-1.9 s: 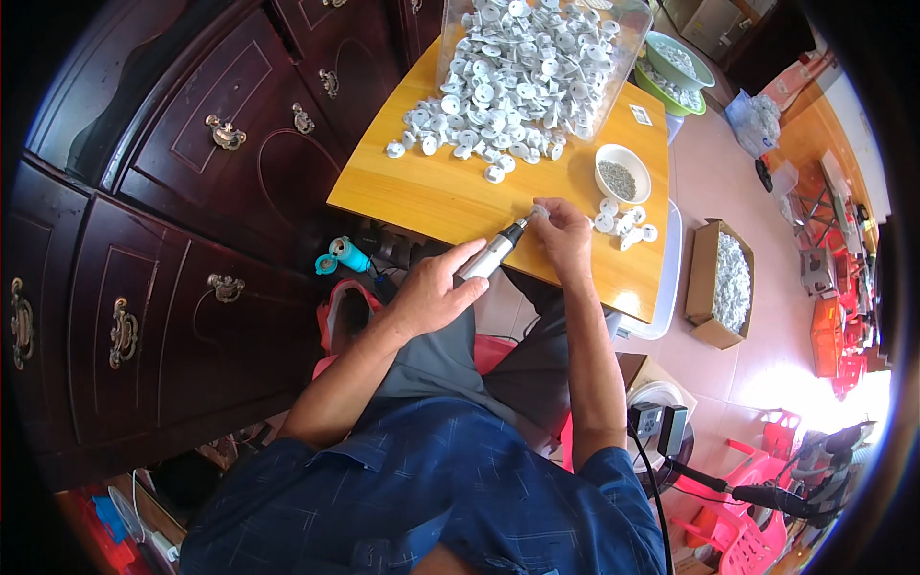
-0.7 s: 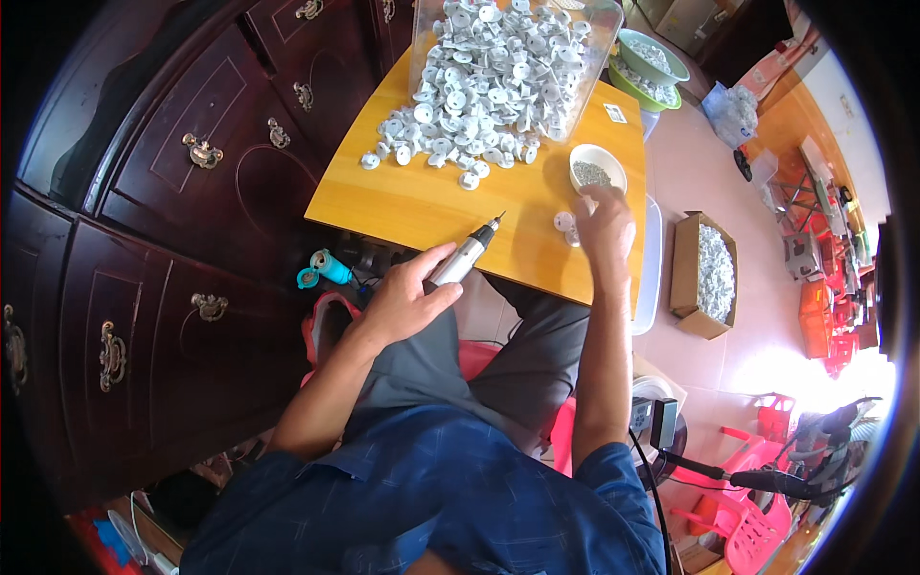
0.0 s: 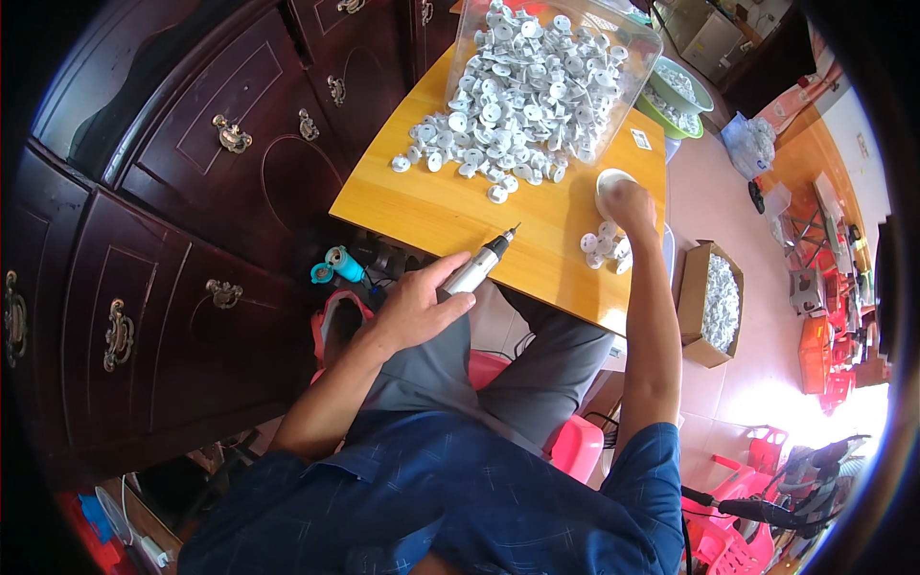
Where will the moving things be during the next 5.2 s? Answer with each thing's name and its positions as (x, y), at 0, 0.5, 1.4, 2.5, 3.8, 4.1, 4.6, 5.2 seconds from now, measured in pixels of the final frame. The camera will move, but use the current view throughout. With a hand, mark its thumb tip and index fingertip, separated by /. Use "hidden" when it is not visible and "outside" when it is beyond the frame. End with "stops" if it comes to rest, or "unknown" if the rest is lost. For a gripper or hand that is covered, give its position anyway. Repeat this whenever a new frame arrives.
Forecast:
silver electric screwdriver: (477, 267) (490, 267) (499, 276) (490, 264) (476, 263) stops
left hand: (468, 299)/(465, 256) (478, 302)/(477, 257) (485, 311)/(484, 264) (476, 300)/(478, 255) (468, 295)/(465, 251) (474, 298)/(470, 257) stops
right hand: (607, 197)/(613, 199) (615, 187)/(616, 187) (552, 225)/(550, 220) (555, 206)/(547, 197) (530, 215)/(532, 206) (526, 223)/(529, 208) (526, 225)/(527, 213) (522, 231)/(525, 217)

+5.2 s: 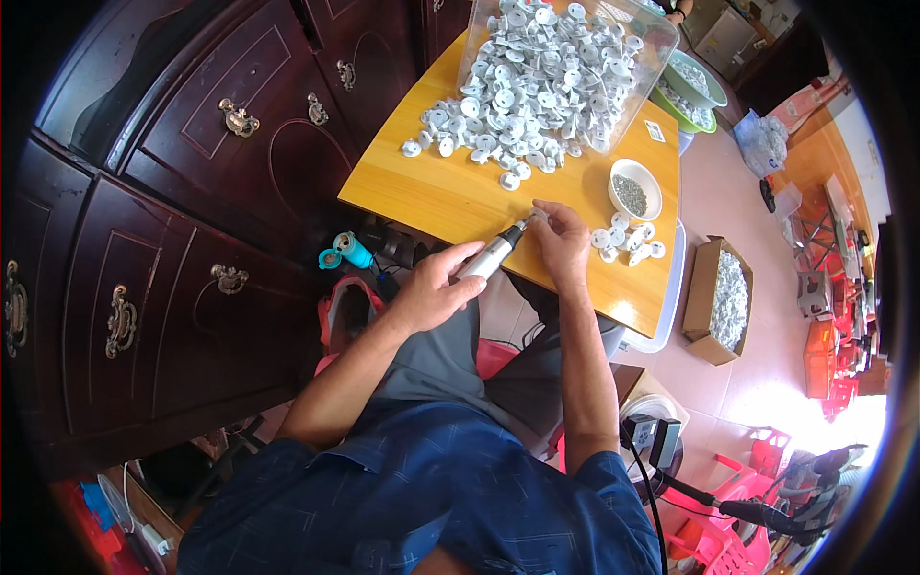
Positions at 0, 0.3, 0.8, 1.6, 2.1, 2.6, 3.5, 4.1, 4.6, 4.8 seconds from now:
silver electric screwdriver: (492, 254) (491, 253) (504, 227) (520, 213) (519, 213) stops
round white plastic part: (539, 214) (538, 216) (572, 228) hidden hidden hidden hidden hidden hidden hidden
left hand: (482, 282)/(482, 249) (485, 278)/(487, 247) (497, 260)/(495, 216) (504, 239)/(516, 204) (504, 242)/(516, 204) (505, 240)/(516, 203) (504, 230)/(508, 196) (503, 227)/(508, 192) (505, 224)/(512, 199) (506, 223)/(512, 199)
right hand: (533, 219)/(537, 206) (532, 220)/(537, 204) (576, 225)/(576, 213) (622, 191)/(624, 190) (631, 178)/(632, 176) (582, 170)/(576, 173) (576, 159)/(573, 152) (554, 167)/(561, 157) (567, 178)/(567, 170) (565, 178)/(566, 170)

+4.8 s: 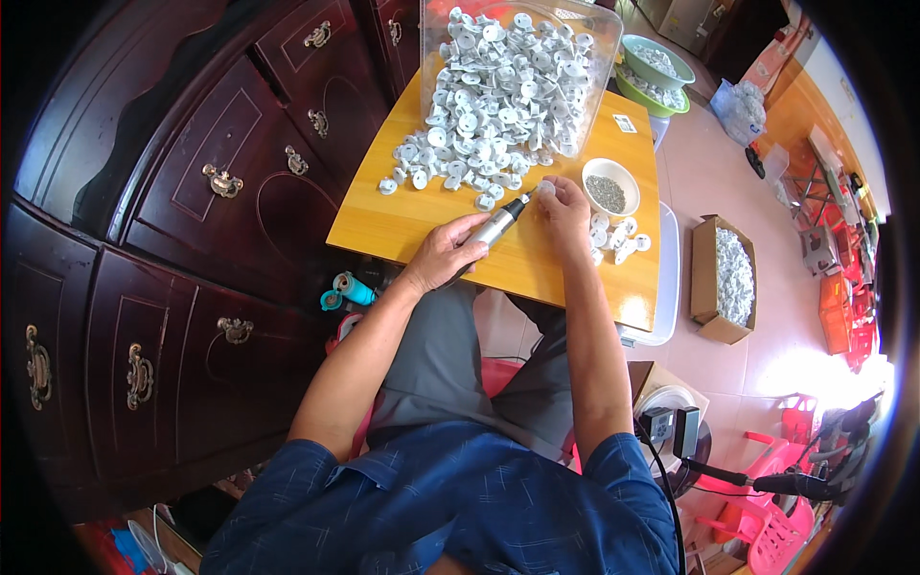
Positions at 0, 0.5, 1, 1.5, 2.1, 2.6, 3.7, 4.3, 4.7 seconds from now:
round white plastic part: (546, 190) (546, 191) (545, 190) (546, 194) (584, 230) hidden hidden hidden hidden
right hand: (542, 189)/(542, 181) (541, 192)/(542, 181) (539, 195)/(539, 182) (540, 196)/(541, 186) (585, 233)/(582, 226) (600, 190)/(603, 186) (548, 174)/(547, 170) (545, 182)/(546, 176) (546, 171)/(542, 164)

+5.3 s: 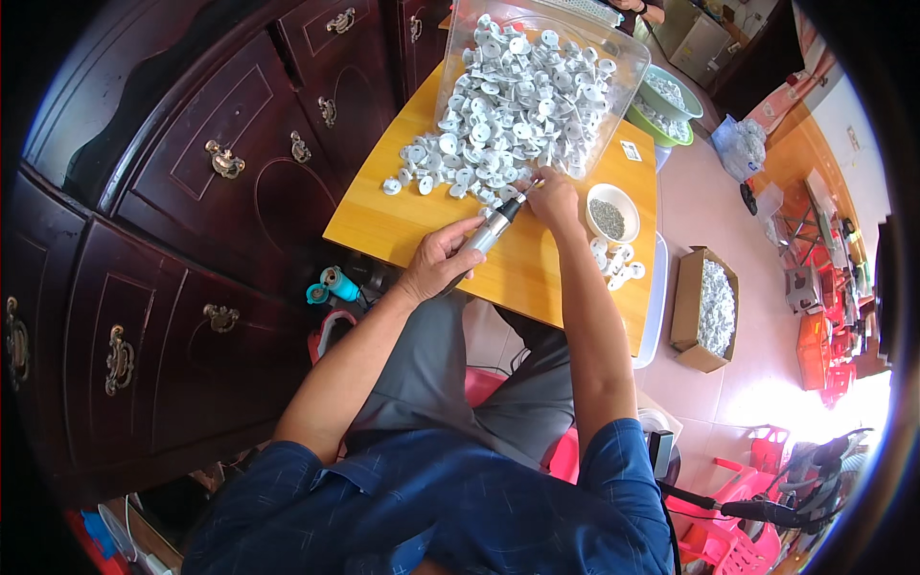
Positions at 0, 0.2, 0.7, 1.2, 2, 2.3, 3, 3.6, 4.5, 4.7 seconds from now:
round white plastic part: hidden (544, 193) (552, 210) (553, 218) (551, 215) (552, 216) (553, 218) (577, 255) stops
right hand: (522, 186)/(537, 180) (536, 197)/(539, 189) (547, 208)/(548, 204) (547, 213)/(546, 203) (544, 214)/(545, 202) (543, 213)/(544, 203) (543, 216)/(543, 206) (592, 227)/(594, 222) (601, 192)/(602, 193) (576, 193)/(571, 196)

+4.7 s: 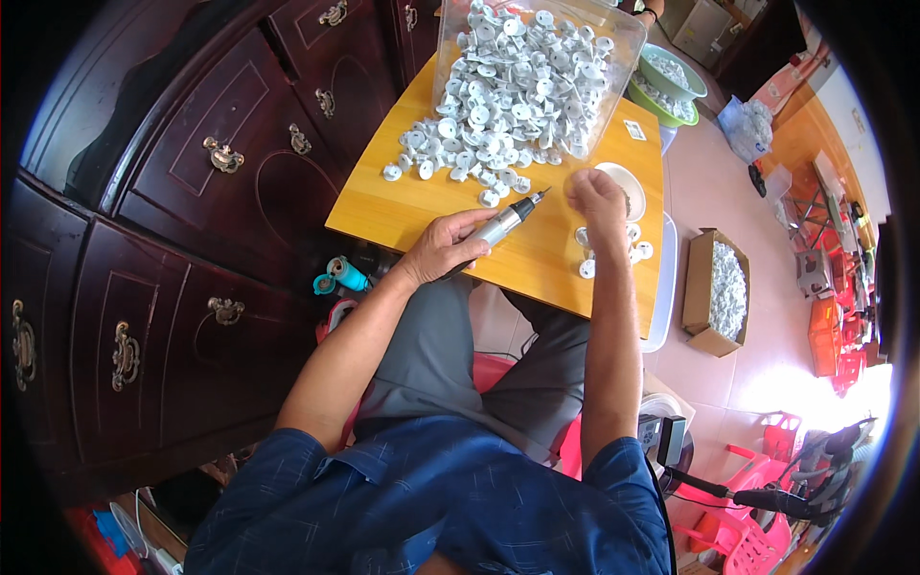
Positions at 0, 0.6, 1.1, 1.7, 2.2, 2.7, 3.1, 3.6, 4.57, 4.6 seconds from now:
round white plastic part: hidden hidden hidden (528, 184) (550, 191) stops
right hand: (577, 172)/(573, 175) (555, 182)/(556, 178) (558, 171)/(554, 166) (521, 189)/(527, 177) (548, 192)/(544, 178) stops

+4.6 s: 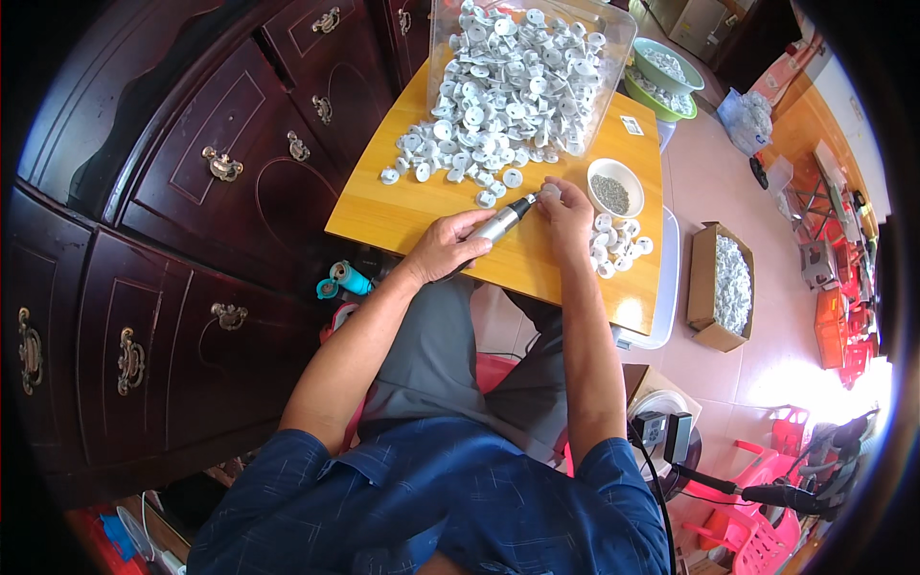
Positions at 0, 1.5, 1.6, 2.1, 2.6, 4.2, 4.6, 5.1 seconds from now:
silver electric screwdriver: (499, 223) (486, 245) (486, 246) (483, 264) (479, 244) (496, 247) stops
left hand: (491, 242)/(498, 216) (476, 271)/(486, 232) (474, 273)/(486, 233) (471, 291)/(481, 250) (471, 272)/(469, 232) (486, 271)/(486, 235) (485, 268)/(493, 241) (482, 264)/(489, 235)
right hand: (544, 191)/(546, 180) (549, 198)/(547, 193) (548, 201)/(546, 196) (547, 209)/(541, 205) (544, 203)/(547, 191) (541, 213)/(545, 203) stops

